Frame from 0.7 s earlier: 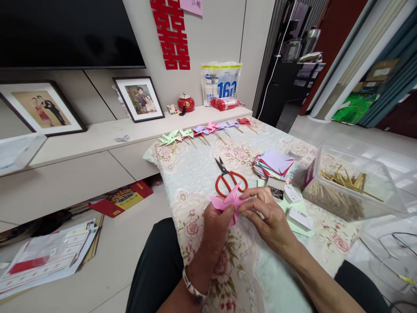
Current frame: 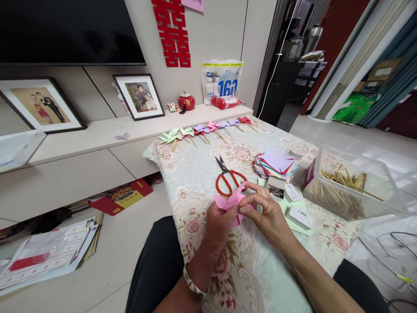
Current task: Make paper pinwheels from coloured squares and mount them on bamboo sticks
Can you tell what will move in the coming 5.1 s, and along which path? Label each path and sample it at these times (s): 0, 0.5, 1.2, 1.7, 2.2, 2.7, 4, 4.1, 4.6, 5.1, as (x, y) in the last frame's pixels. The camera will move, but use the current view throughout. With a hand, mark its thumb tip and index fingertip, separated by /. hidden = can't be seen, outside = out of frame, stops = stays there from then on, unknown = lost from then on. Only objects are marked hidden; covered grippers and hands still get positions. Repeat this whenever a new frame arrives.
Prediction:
right hand: (239, 205)/(239, 209) (241, 203)/(241, 211) (242, 203)/(241, 210) (240, 204)/(243, 181) (241, 203)/(245, 182) (243, 201)/(243, 185) unknown

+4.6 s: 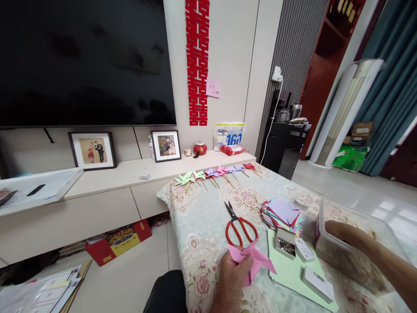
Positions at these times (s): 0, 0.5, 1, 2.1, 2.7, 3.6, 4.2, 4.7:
pink paper pinwheel: (251, 259) (249, 255) (241, 250) (257, 256) outside (294, 309) outside (301, 310)
bamboo stick: hidden (331, 205) (255, 273) (249, 244) (250, 257) (253, 263) (272, 277) (275, 281)
left hand: (256, 255)/(254, 252) (255, 253)/(251, 254) (248, 252)/(246, 247) (261, 266)/(258, 257) (241, 254)/(249, 261) (260, 265)/(257, 260) (278, 283)/(273, 278) (278, 282)/(280, 283)

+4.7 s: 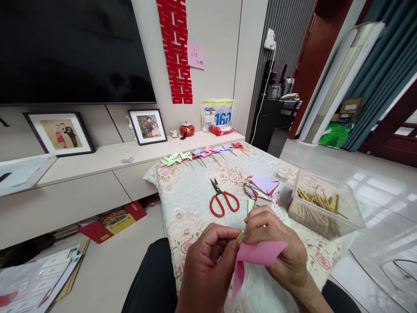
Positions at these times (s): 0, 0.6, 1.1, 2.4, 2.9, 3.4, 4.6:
pink paper pinwheel: (253, 256) (253, 254) (254, 250) (228, 226) (224, 226) (223, 226) (212, 217)
bamboo stick: (238, 237) (237, 238) (237, 240) (223, 245) (220, 246) (219, 247) (213, 260)
metal thumbtack: hidden hidden hidden (230, 226) (225, 224) (225, 224) (212, 215)
left hand: (240, 238)/(243, 239) (236, 239)/(241, 239) (232, 244)/(243, 240) (228, 245)/(228, 245) (227, 249)/(226, 244) (225, 249)/(224, 244) (220, 241)/(217, 232)
right hand: (250, 242)/(245, 247) (249, 238)/(243, 246) (249, 236)/(245, 247) (245, 215)/(240, 204) (241, 219)/(231, 209) (244, 219)/(229, 213) (234, 222)/(229, 221)

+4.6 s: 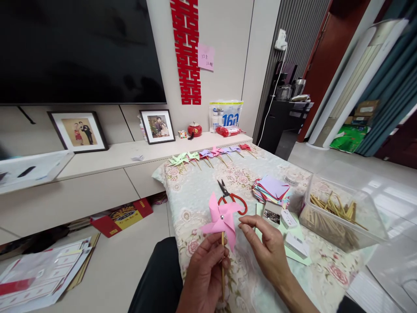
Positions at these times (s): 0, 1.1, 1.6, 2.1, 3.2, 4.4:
pink paper pinwheel: (222, 219) (223, 224) (226, 226) (231, 220) (241, 230) (240, 228)
bamboo stick: (223, 263) (228, 269) (232, 274) (229, 264) (235, 248) hidden
left hand: (230, 245)/(226, 235) (235, 248)/(230, 237) (241, 254)/(234, 243) (238, 250)/(229, 241) (240, 256)/(237, 247) (238, 254)/(232, 225)
right hand: (244, 225)/(239, 224) (235, 236)/(230, 230) (236, 235)/(231, 229) (245, 228)/(240, 223) (244, 228)/(240, 218) (241, 222)/(240, 215)

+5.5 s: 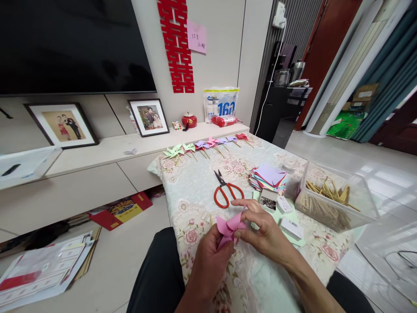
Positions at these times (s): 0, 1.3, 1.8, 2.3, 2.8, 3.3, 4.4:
pink paper pinwheel: (230, 228) (233, 228) (234, 228) (241, 234) (246, 244) (243, 239) (255, 212)
left hand: (238, 237)/(239, 225) (235, 239)/(236, 244) (230, 238)/(234, 240) (230, 250)/(239, 238) (236, 251)/(237, 248) (231, 248)/(234, 245) (207, 227)/(211, 226)
right hand: (233, 230)/(232, 230) (234, 230)/(232, 232) (233, 230)/(231, 233) (242, 228)/(237, 229) (253, 236)/(250, 246) (244, 228)/(253, 205) (261, 213)/(258, 212)

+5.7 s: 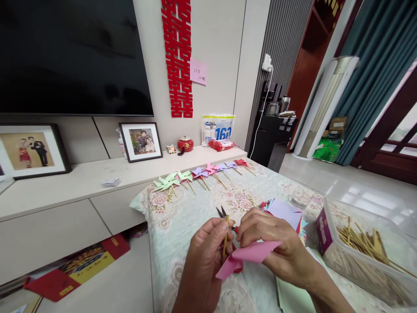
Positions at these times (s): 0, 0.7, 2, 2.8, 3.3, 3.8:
pink paper pinwheel: (246, 256) (255, 249) (256, 252) (260, 256) (256, 246) (258, 251)
bamboo stick: (226, 233) (236, 228) (239, 234) (232, 248) (228, 246) (235, 247)
right hand: (247, 243)/(241, 255) (253, 235)/(246, 243) (250, 232)/(249, 243) (253, 237)/(245, 238) (249, 238)/(244, 226) (250, 236)/(248, 247)

